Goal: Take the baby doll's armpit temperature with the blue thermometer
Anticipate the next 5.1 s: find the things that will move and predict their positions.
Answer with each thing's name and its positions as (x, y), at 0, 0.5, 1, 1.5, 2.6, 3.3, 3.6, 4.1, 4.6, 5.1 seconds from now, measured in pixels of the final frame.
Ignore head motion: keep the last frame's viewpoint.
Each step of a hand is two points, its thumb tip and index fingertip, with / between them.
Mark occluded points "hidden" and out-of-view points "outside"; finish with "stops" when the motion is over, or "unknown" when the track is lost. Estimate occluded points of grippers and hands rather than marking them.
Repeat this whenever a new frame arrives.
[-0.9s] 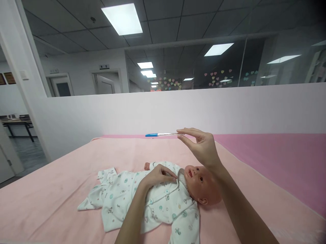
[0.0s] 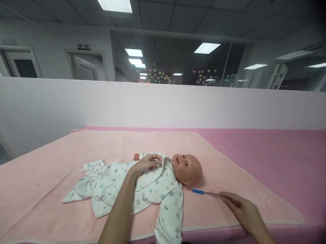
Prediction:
left hand: (163, 163)/(163, 163) (163, 161)/(163, 161) (159, 154)/(159, 153) (165, 164)/(166, 164) (164, 167)/(166, 161) (163, 167)/(164, 161) (164, 167)/(164, 160) (163, 165)/(163, 161) (163, 164)/(165, 161) (164, 169)/(166, 161)
right hand: (224, 198)/(221, 195) (170, 172)/(164, 167) (171, 171)/(166, 168) (167, 167)/(164, 165) (166, 168)/(163, 162) (166, 169)/(162, 165) (167, 169)/(163, 163) (167, 169)/(165, 161) (167, 169)/(163, 166) (168, 169)/(163, 166)

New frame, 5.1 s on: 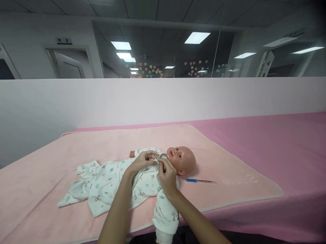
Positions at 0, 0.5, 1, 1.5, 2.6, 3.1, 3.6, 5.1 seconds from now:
left hand: (158, 164)/(160, 155) (156, 166)/(159, 158) (142, 172)/(144, 168) (142, 175)/(146, 168) (118, 178)/(120, 185) (144, 174)/(145, 166) (144, 175)/(146, 171) (135, 181)/(137, 180)
right hand: (162, 163)/(157, 160) (164, 161)/(159, 157) (149, 169)/(146, 171) (149, 171)/(147, 173) (151, 168)/(147, 171) (151, 169)/(146, 171) (151, 169)/(147, 171) (139, 178)/(139, 179)

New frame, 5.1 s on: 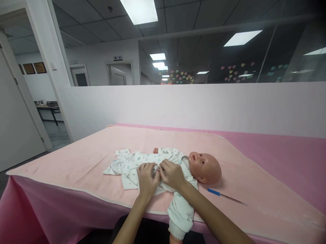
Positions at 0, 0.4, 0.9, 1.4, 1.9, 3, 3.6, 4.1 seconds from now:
left hand: (157, 169)/(158, 169) (158, 170)/(158, 167) (158, 170)/(154, 164) (153, 176)/(154, 168) (152, 177)/(154, 169) (152, 172)/(157, 167) (157, 172)/(157, 168) (164, 171)/(165, 180)

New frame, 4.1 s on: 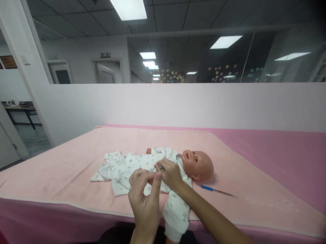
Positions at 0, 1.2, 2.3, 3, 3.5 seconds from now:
left hand: (159, 175)/(160, 184) (166, 186)/(161, 205) (172, 191)/(168, 212) (171, 192)/(169, 212) (170, 187)/(168, 196)

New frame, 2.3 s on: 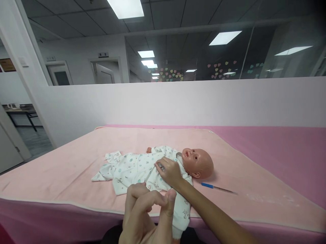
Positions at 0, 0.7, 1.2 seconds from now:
left hand: (170, 189)/(166, 209) (169, 190)/(167, 210) (168, 185)/(165, 194)

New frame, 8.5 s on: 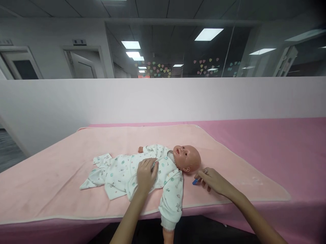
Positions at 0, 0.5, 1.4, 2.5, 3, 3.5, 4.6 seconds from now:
blue thermometer: (200, 178) (200, 128) (190, 155) (197, 156) (189, 166) (200, 154) (188, 163)
right hand: (196, 173)/(196, 184) (201, 121)/(194, 133) (191, 147)/(201, 151) (198, 148)/(198, 150) (193, 151)/(190, 151) (191, 154)/(187, 152) (195, 153)/(192, 151)

